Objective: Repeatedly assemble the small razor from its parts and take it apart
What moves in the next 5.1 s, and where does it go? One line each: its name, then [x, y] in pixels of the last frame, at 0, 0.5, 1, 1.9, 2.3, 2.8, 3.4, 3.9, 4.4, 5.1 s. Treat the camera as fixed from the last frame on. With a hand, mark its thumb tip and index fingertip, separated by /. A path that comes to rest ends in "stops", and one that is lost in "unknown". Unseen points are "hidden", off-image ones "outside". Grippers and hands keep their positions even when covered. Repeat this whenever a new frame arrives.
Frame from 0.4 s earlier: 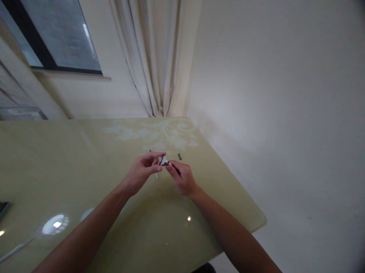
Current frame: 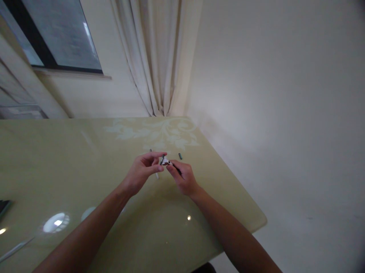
black and silver razor handle: [173, 166] [173, 166] [173, 166] [176, 157] [194, 152] [191, 155] stops
small green and black blade cartridge: [180, 156] [180, 156] [180, 156] [180, 156] [180, 156] [180, 156] [180, 157] [175, 158] [164, 170] [166, 169]
slim white brush with dark bristles: [155, 164] [155, 164] [155, 164] [155, 164] [155, 164] [158, 161] [197, 151] [201, 147] [174, 161] [173, 159]
left hand: [165, 168]/[164, 155] [165, 169]/[166, 155] [163, 168]/[167, 155] [155, 157]/[152, 161] [162, 167]/[152, 177] [158, 168]/[153, 175] [184, 160]/[181, 164] [177, 161]/[174, 157] [167, 171]/[164, 164] [168, 172]/[165, 164]
right hand: [167, 166]/[161, 165] [166, 167]/[161, 169] [167, 166]/[163, 168] [174, 156]/[171, 158] [192, 151]/[189, 154] [189, 153]/[190, 155] [188, 144]/[185, 155] [189, 146]/[184, 153] [165, 166]/[165, 170] [168, 166]/[169, 171]

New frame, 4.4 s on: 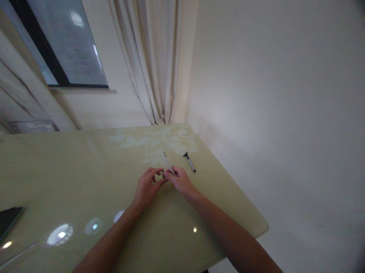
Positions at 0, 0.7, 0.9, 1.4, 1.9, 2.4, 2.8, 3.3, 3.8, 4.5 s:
small green and black blade cartridge: [163, 175] [165, 174] [166, 176] [167, 180] [165, 180] [147, 165] [151, 168] stops
slim white brush with dark bristles: [170, 165] [169, 164] [171, 164] [167, 167] [165, 167] [167, 166] [160, 176] [161, 175] [161, 174] [162, 172]
left hand: [166, 177]/[164, 170] [167, 177]/[164, 169] [166, 178]/[163, 176] [169, 182]/[166, 174] [169, 182]/[168, 172] [151, 168]/[147, 162] [155, 171]/[152, 163] stops

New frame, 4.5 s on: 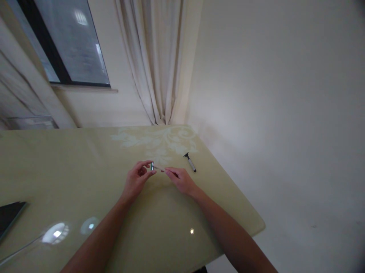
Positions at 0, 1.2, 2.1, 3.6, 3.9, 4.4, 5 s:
right hand: [166, 172]/[160, 172] [168, 172]/[164, 171] [169, 172]/[167, 175] stops

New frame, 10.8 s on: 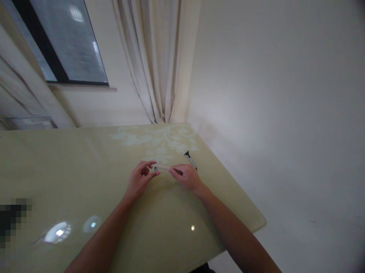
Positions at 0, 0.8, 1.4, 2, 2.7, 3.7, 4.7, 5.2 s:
small green and black blade cartridge: [156, 168] [156, 167] [156, 167] [157, 167] [157, 167] [179, 161] stops
slim white brush with dark bristles: [169, 169] [172, 168] [172, 167] [172, 166] [171, 169] [201, 152] [201, 158] [202, 160]
left hand: [159, 171]/[156, 163] [159, 171]/[157, 163] [160, 171]/[157, 163] [160, 172]/[158, 163] [159, 171]/[157, 163] [180, 163]/[176, 158] [179, 163]/[176, 159] [176, 163]/[174, 164]
right hand: [170, 169]/[172, 176] [171, 169]/[172, 173] [171, 169]/[172, 174] [172, 168]/[172, 172] [170, 169]/[171, 174] [198, 153]/[198, 153] [200, 159]/[197, 158] [198, 156]/[198, 153]

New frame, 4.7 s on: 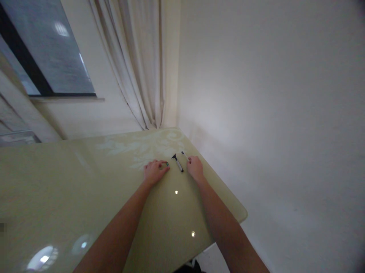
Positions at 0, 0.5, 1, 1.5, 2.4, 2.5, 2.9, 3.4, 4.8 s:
black and silver razor handle: [178, 163] [178, 163] [178, 163] [178, 163] [175, 161] [170, 161] [136, 176] [128, 180] [127, 181]
small green and black blade cartridge: [168, 165] [168, 166] [168, 166] [168, 165] [114, 183] [113, 183] [113, 180] [114, 182] [113, 184]
slim white brush with dark bristles: [189, 160] [189, 162] [189, 162] [189, 162] [189, 162] [189, 162] [189, 162] [189, 162] [142, 178]
left hand: [168, 167]/[166, 163] [165, 167]/[164, 169] [146, 181]/[145, 192] [153, 169]/[157, 168] [115, 183]/[115, 179] [113, 184]/[114, 180] [113, 182]/[116, 177] [115, 183]/[116, 179] [131, 188]/[125, 198]
right hand: [189, 162]/[187, 160] [187, 159]/[187, 156] [154, 189]/[158, 192] [170, 169]/[171, 173] [177, 163]/[177, 161] [172, 164]/[172, 162] [138, 176]/[138, 175] [125, 180]/[133, 176] [139, 187]/[139, 182]

